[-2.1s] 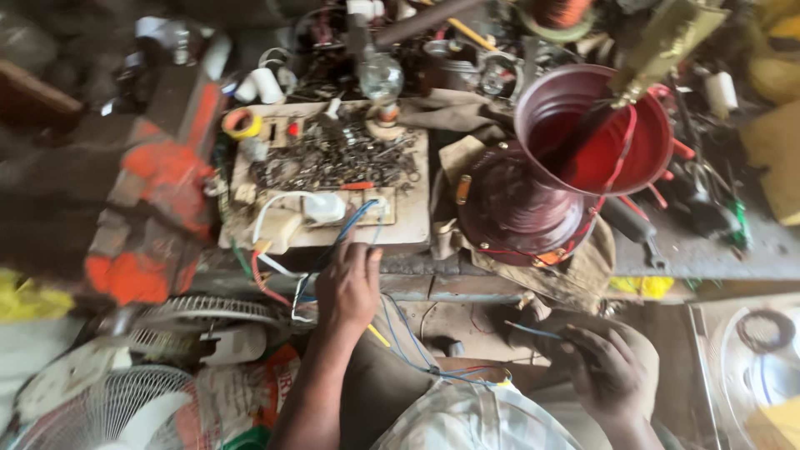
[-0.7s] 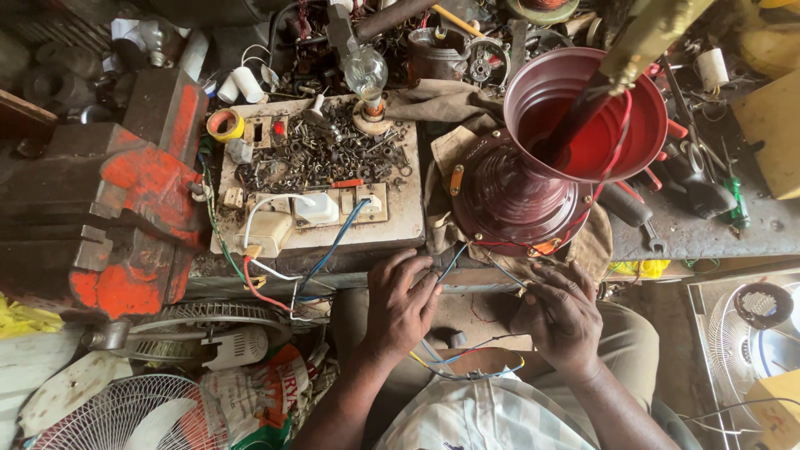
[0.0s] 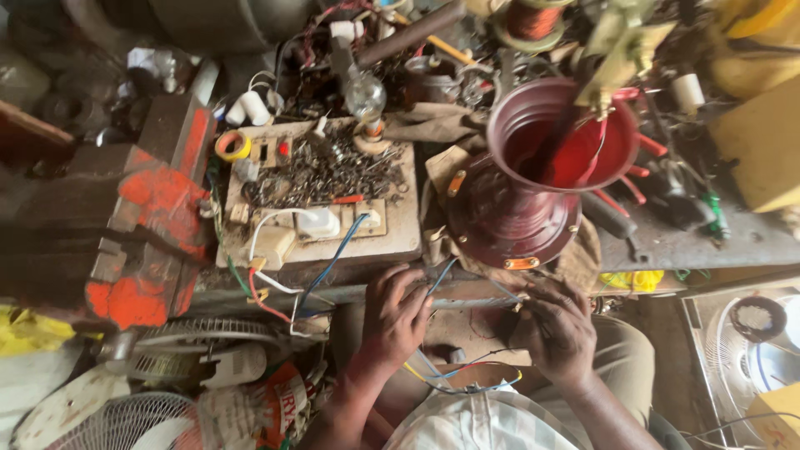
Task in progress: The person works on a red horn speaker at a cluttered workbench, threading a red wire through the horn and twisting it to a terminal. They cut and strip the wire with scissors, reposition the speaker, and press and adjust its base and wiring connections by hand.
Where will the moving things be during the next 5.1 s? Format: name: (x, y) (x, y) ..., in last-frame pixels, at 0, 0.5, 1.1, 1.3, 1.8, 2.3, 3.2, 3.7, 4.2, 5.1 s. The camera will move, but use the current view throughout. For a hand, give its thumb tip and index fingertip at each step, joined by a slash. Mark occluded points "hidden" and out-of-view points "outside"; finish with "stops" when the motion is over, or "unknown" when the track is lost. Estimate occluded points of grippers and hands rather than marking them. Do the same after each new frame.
maroon horn-shaped unit with rod and red wire: (538, 177) (538, 177) (538, 177) (538, 177) (538, 177) (554, 175) (543, 182) (521, 171) (527, 174) (539, 181)
blue test lead wires: (431, 290) (426, 286) (422, 270) (496, 293) (527, 285) (522, 293) (535, 300) (553, 304) (570, 315) (412, 335)
left hand: (429, 301)/(427, 287) (424, 294)/(424, 281) (444, 287)/(446, 279) (518, 304)/(513, 298) (583, 139)/(524, 46) (618, 36)/outside (563, 3)/(601, 2) (526, 27)/(517, 28) unknown
right hand: (529, 313)/(528, 302) (552, 323)/(553, 311) (578, 312)/(577, 303) (542, 327)/(533, 324) (556, 323)/(550, 324) (553, 323)/(548, 324) (569, 328)/(566, 328) (583, 334)/(581, 330) (594, 340)/(590, 339) (544, 330)/(546, 319)

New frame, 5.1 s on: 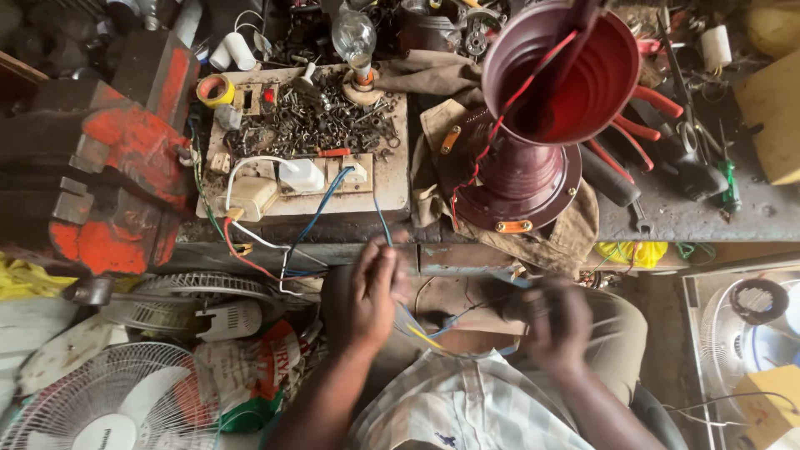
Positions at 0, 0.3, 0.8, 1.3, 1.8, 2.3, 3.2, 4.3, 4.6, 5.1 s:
blue test lead wires: (398, 294) (389, 291) (403, 305) stops
left hand: (398, 256)/(405, 239) (399, 214)/(399, 182) (413, 231)/(422, 207) stops
right hand: (534, 296)/(537, 285) (589, 264)/(590, 251) (577, 267)/(575, 256) (572, 275)/(569, 263) (569, 271)/(566, 263) (569, 269)/(565, 261) (538, 287)/(534, 275) (489, 273)/(485, 258) (497, 269)/(495, 257) (494, 265)/(492, 252)

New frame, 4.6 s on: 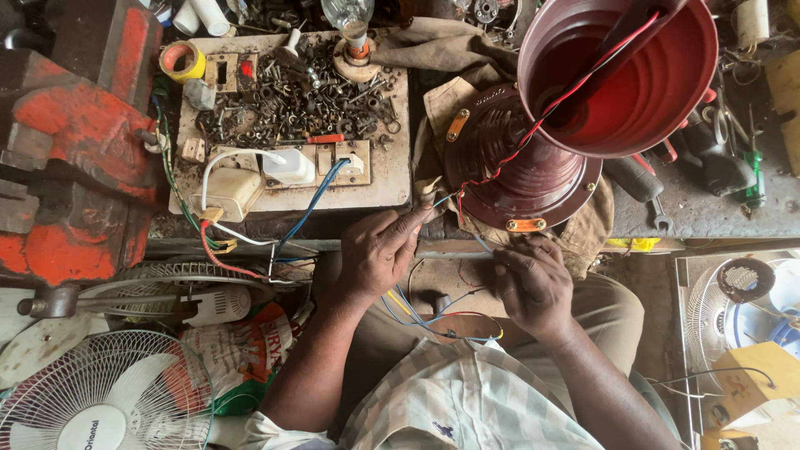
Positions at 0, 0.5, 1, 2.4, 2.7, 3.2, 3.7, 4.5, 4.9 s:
blue test lead wires: (408, 306) (408, 305) (406, 305) (378, 294) (293, 363) (254, 414) outside (327, 344) (327, 344)
left hand: (416, 225)/(429, 199) (414, 224)/(427, 200) (415, 224)/(428, 200) (452, 277)/(459, 263) (301, 301)/(321, 287) (128, 400)/(131, 392) (95, 430)/(125, 402) (273, 347)/(267, 351) unknown
right hand: (500, 264)/(499, 252) (497, 259)/(496, 245) (505, 271)/(503, 258) (405, 294)/(409, 263) (405, 313)/(399, 281) (464, 293)/(459, 282) (262, 384)/(239, 382) (298, 192)/(307, 105) (300, 219)/(308, 136)

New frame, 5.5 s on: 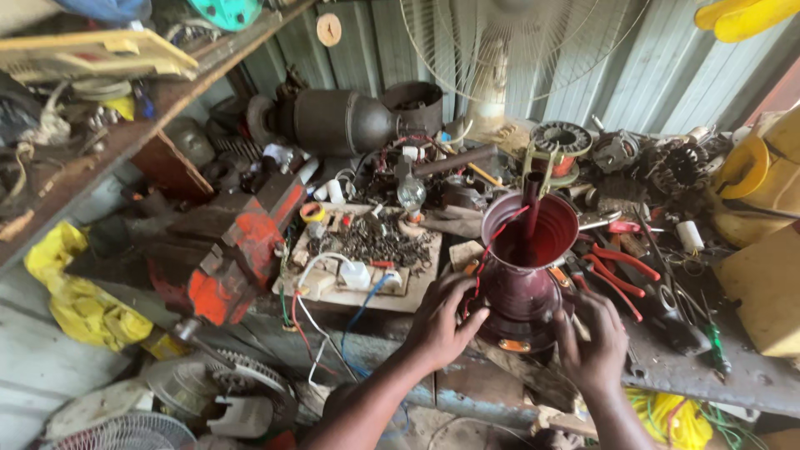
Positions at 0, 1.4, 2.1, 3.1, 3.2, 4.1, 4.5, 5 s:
maroon horn-shaped unit with rod and red wire: (522, 275) (528, 245) (518, 264) (516, 267) (515, 268) (505, 273) (503, 272) (495, 268)
green-handled screwdriver: (715, 344) (715, 344) (714, 352) (585, 366) (574, 365) (543, 352) (539, 352) (536, 350)
left hand: (486, 312)/(474, 278) (547, 303)/(499, 224) (512, 285)/(511, 265) (524, 284)/(525, 252) (522, 282)/(518, 245) (517, 315)/(504, 272) (516, 310)/(507, 277) (510, 307)/(502, 275)
right hand: (558, 312)/(570, 298) (556, 319)/(575, 296) (708, 363)/(715, 348) (593, 359)/(599, 362) (587, 349)/(589, 359) (541, 363)/(551, 351) (532, 362)/(542, 355) (528, 367)/(541, 350)

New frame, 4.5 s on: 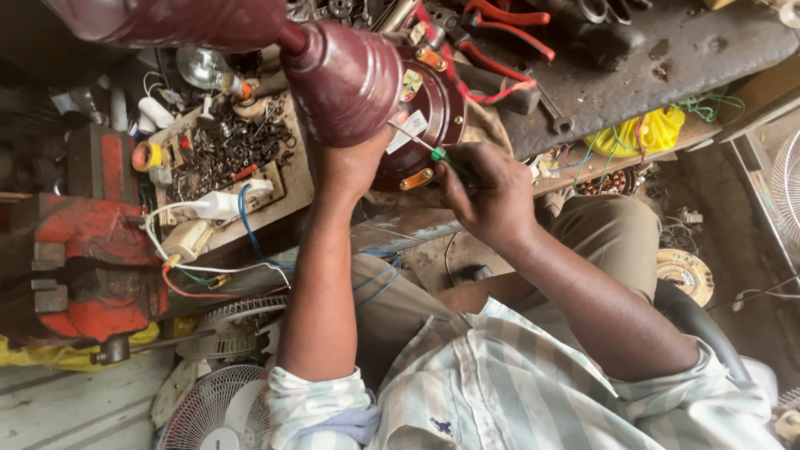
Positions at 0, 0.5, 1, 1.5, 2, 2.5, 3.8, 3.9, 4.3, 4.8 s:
maroon horn-shaped unit with rod and red wire: (350, 85) (340, 85) (364, 66) (382, 113) (368, 76) (348, 43) (353, 63) (354, 59) (356, 66) (355, 72)
green-handled screwdriver: (440, 155) (439, 153) (437, 152) (430, 163) (425, 155) (434, 137) (432, 143) (439, 144) (436, 141) (428, 151)
left hand: (404, 117)/(372, 84) (398, 118)/(370, 83) (404, 96)/(345, 45) (408, 105)/(364, 60) (400, 90)/(361, 59) (396, 85)/(358, 50) (405, 107)/(365, 74) stops
right hand: (442, 168)/(449, 153) (441, 175)/(444, 149) (447, 159)/(455, 133) (445, 174)/(443, 152) (441, 159)/(431, 133) (439, 140)/(440, 115) (440, 154)/(446, 137) (440, 152)/(449, 133) (439, 151)/(448, 131) (446, 174)/(420, 136)

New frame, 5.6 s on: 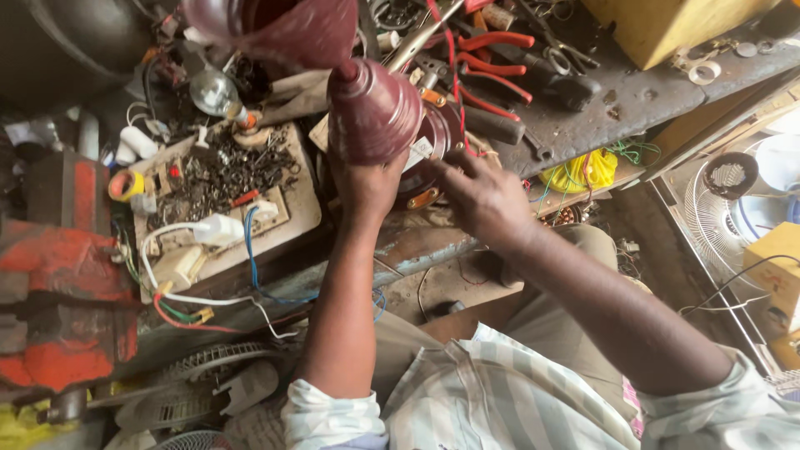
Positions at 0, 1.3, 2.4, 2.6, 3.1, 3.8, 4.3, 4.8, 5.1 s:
maroon horn-shaped unit with rod and red wire: (369, 106) (372, 82) (363, 123) (373, 116) (366, 119) (380, 122) (352, 135) stops
green-handled screwdriver: (438, 166) hidden hidden (441, 181) (447, 192) (453, 191) (425, 187) (429, 186) (430, 179)
left hand: (417, 131)/(363, 83) (401, 113)/(361, 74) (399, 143)/(370, 114) (404, 157)/(376, 129) (405, 158)/(379, 129) (409, 160)/(385, 133) (401, 171)/(375, 141) (398, 169)/(373, 140) (398, 164)/(378, 139)
right hand: (436, 185)/(417, 150) (393, 149)/(383, 122) (439, 190)/(424, 152) (447, 203)/(430, 165) (459, 230)/(426, 178) (468, 230)/(434, 179) (451, 232)/(423, 183) (453, 231)/(428, 184) (442, 204)/(433, 176)

